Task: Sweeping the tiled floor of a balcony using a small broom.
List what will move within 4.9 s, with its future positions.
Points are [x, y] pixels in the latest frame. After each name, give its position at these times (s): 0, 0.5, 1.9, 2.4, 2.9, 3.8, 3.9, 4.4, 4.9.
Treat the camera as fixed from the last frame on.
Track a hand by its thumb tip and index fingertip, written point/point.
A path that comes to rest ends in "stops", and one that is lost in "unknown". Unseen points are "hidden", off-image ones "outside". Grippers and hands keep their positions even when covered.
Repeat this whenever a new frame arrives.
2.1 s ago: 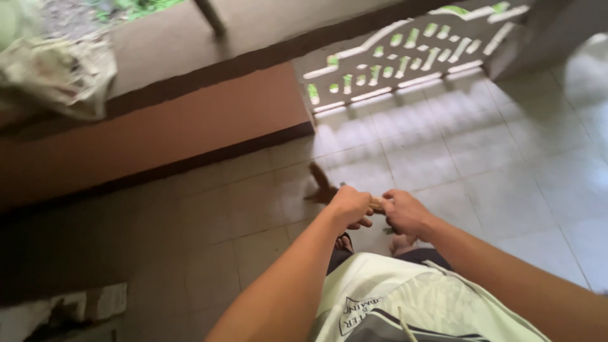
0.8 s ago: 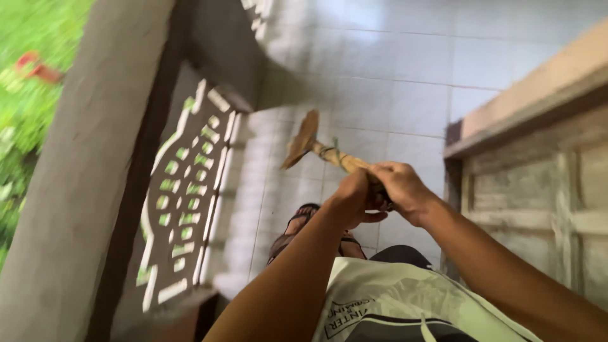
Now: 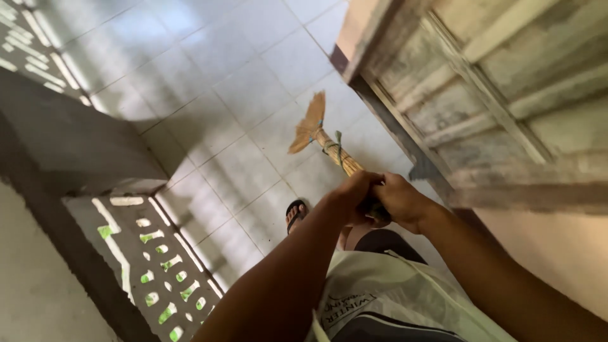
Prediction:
small straw broom: [332, 149] [411, 212] [412, 288] [329, 201] [347, 209] [429, 307] [404, 290] [314, 211] [338, 213]
left hand: [384, 177]/[386, 196] [413, 290]/[428, 260] [423, 318]/[409, 319] [337, 218]/[334, 230] [366, 245]/[362, 250] [417, 326]/[405, 324] [397, 309]/[385, 315] [320, 243]/[317, 248] [364, 259]/[352, 265]
right hand: [364, 187]/[359, 192] [428, 253]/[418, 255] [396, 305]/[399, 314] [339, 217]/[334, 224] [381, 253]/[371, 253] [423, 315]/[413, 327] [402, 295]/[392, 309] [321, 224]/[318, 236] [376, 246]/[368, 251]

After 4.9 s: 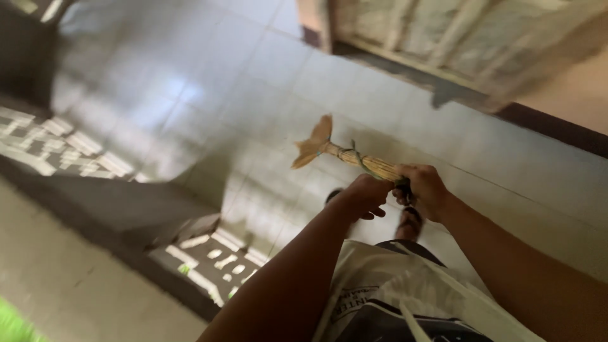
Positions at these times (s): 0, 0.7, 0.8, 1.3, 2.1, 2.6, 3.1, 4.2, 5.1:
small straw broom: [349, 156] [581, 210] [606, 218] [536, 181] [360, 83] [453, 86] [605, 132] [389, 77] [401, 47]
left hand: [394, 185]/[387, 197] [554, 221]/[536, 223] [570, 219]/[554, 222] [518, 176]/[513, 185] [379, 90]/[381, 101] [482, 105]/[476, 117] [564, 144]/[567, 152] [386, 73]/[387, 88] [431, 67]/[427, 78]
right hand: [398, 167]/[394, 176] outside/[603, 250] outside [544, 189]/[539, 205] [392, 86]/[390, 95] [518, 101]/[500, 112] outside [398, 83]/[398, 95] [464, 53]/[454, 67]

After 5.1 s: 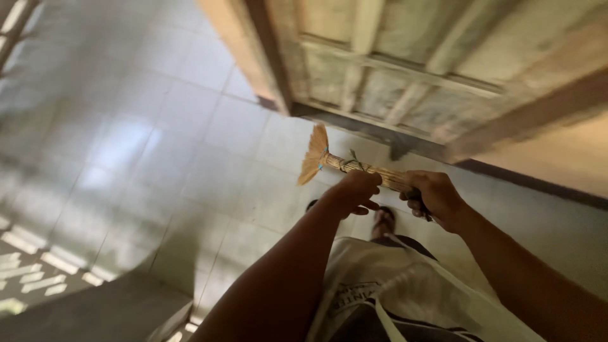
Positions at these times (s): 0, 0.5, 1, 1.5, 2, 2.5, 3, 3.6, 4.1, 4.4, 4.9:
small straw broom: [349, 165] [471, 175] [451, 172] [320, 151] [245, 134] [294, 136] [348, 141] [244, 146] [184, 140] [180, 179] [202, 201]
left hand: [380, 182]/[379, 188] [446, 194]/[443, 201] [410, 200]/[409, 201] [302, 165]/[310, 171] [239, 160]/[251, 167] [281, 145]/[290, 150] [301, 152]/[307, 157] [265, 148]/[274, 156] [222, 130]/[240, 138] [218, 144]/[227, 151] [230, 170]/[235, 171]
right hand: [409, 176]/[401, 184] [516, 181]/[509, 191] [461, 166]/[458, 178] [334, 142]/[338, 152] [263, 118]/[265, 126] [348, 122]/[346, 130] [366, 124]/[375, 140] [264, 139]/[269, 149] [221, 133]/[230, 137] [208, 157]/[213, 155] [233, 176]/[239, 185]

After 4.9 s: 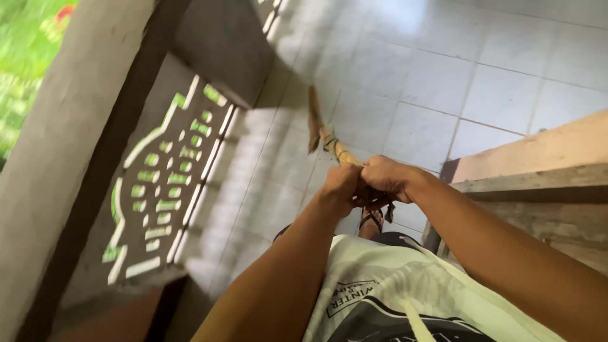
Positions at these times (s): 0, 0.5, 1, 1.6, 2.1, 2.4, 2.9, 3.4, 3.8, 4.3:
small straw broom: [333, 146] [310, 180] [247, 247] [193, 330] [256, 255] [313, 188] [360, 140] [231, 172] [152, 222] [196, 215]
left hand: [366, 169]/[365, 175] [347, 192]/[346, 193] [281, 239]/[287, 244] [226, 307]/[234, 320] [247, 281]/[265, 290] [280, 231]/[292, 236] [320, 187]/[327, 195] [252, 177]/[268, 184] [182, 211]/[193, 215] [222, 203]/[234, 212]
right hand: [360, 181]/[350, 184] [338, 208]/[333, 198] [278, 263]/[281, 268] [224, 323]/[229, 332] [280, 251]/[289, 253] [339, 188]/[347, 191] [372, 154]/[383, 167] [254, 179]/[261, 187] [177, 217]/[184, 226] [227, 215]/[228, 223]

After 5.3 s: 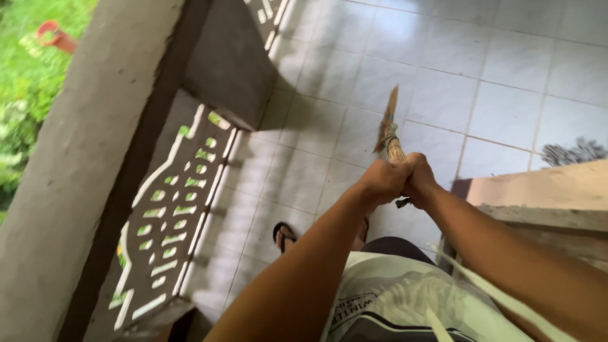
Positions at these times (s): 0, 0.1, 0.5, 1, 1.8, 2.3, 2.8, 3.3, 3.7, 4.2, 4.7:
small straw broom: [391, 144] [374, 147] [262, 190] [174, 235] [298, 164] [375, 116] [273, 144] [209, 178] [294, 147] [371, 116] [256, 143]
left hand: [411, 162]/[408, 183] [392, 162]/[388, 184] [288, 200]/[295, 202] [199, 227]/[205, 229] [316, 178]/[316, 184] [368, 131]/[371, 150] [291, 132]/[288, 166] [246, 153]/[254, 177] [316, 138]/[325, 158] [381, 129]/[382, 148] [287, 142]/[290, 161]
right hand: [401, 161]/[395, 170] [377, 163]/[377, 176] [282, 187]/[287, 201] [197, 228]/[204, 239] [311, 179]/[320, 188] [361, 143]/[370, 154] [312, 159]/[314, 166] [259, 169]/[267, 179] [306, 152]/[312, 167] [364, 145]/[378, 152] [281, 159]/[289, 170]

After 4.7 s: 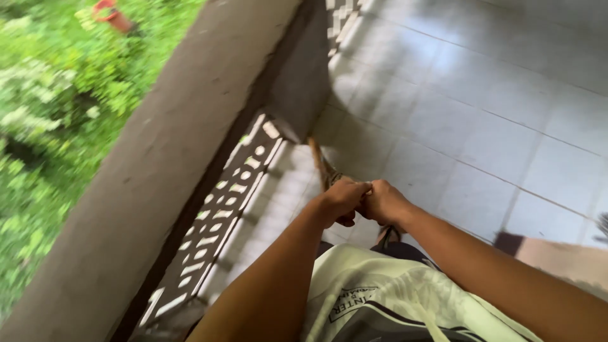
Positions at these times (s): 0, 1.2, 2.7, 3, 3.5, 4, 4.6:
small straw broom: [333, 178] [429, 167] [249, 232] [249, 228] [316, 180] [405, 115] [472, 94]
left hand: [368, 184]/[366, 202] [441, 186]/[438, 200] [286, 215]/[291, 230] [287, 215]/[294, 230] [352, 174]/[354, 188] [430, 127]/[431, 136] [477, 106]/[470, 119]
right hand: [357, 199]/[363, 210] [419, 197]/[428, 199] [294, 232]/[299, 234] [293, 231]/[300, 231] [357, 196]/[366, 195] [425, 141]/[434, 144] [469, 113]/[472, 130]

